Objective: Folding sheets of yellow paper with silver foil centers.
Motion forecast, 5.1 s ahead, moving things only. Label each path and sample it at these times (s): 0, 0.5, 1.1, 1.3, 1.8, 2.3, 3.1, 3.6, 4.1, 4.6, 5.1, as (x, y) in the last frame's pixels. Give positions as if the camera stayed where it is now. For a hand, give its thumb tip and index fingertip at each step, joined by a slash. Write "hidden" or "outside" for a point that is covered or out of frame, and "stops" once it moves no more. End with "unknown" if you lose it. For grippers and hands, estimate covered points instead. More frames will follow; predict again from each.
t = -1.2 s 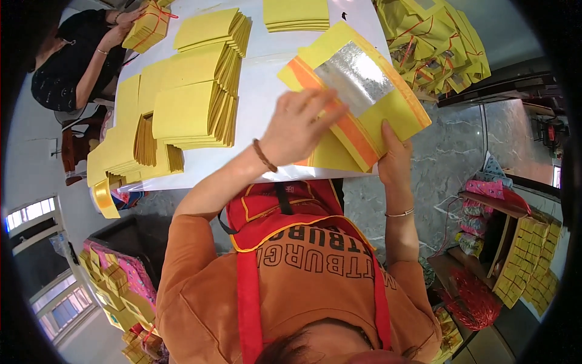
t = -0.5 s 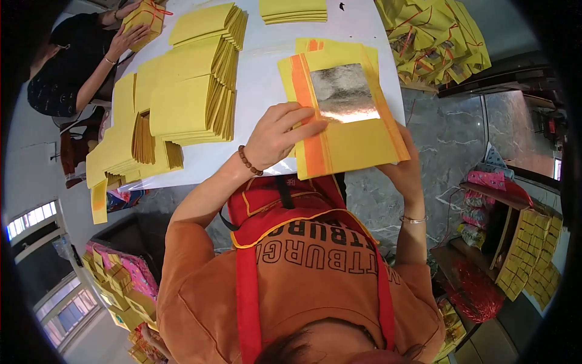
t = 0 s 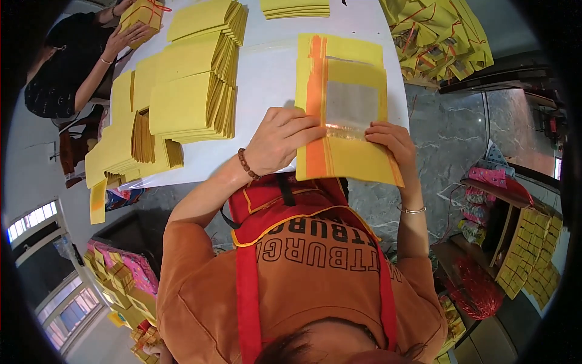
bunch of yellow paper sheets with silver foil center: (349, 123) (348, 97) (345, 111) (345, 103) (341, 102) stops
left hand: (304, 141)/(321, 130) (311, 105)/(303, 104) (305, 122)/(306, 113) (302, 117)/(302, 116) (305, 110)/(299, 80) (307, 110)/(305, 85) (304, 108)/(301, 84) (350, 127)/(365, 93) (350, 127)/(364, 94) (342, 128)/(356, 99) (328, 100)/(328, 69)
right hand: (375, 146)/(372, 136) (381, 112)/(387, 96) (370, 135)/(374, 123) (371, 128)/(375, 115) (370, 122)/(371, 112) (369, 120)/(370, 110) (367, 116)/(370, 106) (367, 116)/(369, 106) (368, 116)/(374, 101) (325, 125)/(333, 83) (320, 120)/(335, 77)

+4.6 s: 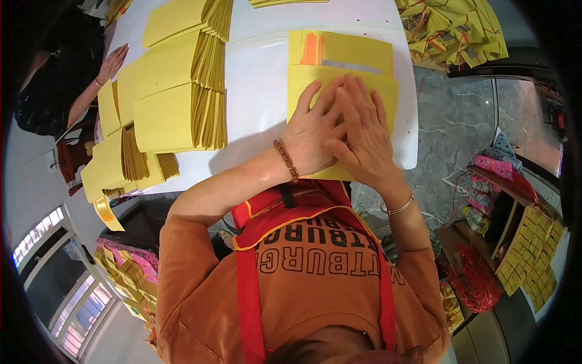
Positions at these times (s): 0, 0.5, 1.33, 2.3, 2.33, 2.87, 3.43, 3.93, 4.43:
left hand: (344, 138)/(361, 106) (328, 113)/(329, 73) (345, 139)/(355, 97) (346, 131)/(354, 87) (347, 132)/(354, 87) (348, 145)/(361, 93) unknown
right hand: (325, 140)/(334, 91) (319, 133)/(336, 82) (349, 113)/(354, 79) (347, 112)/(350, 83) (347, 112)/(350, 83) (347, 109)/(353, 78) (347, 110)/(353, 77) (351, 109)/(358, 76) (374, 112)/(396, 68)

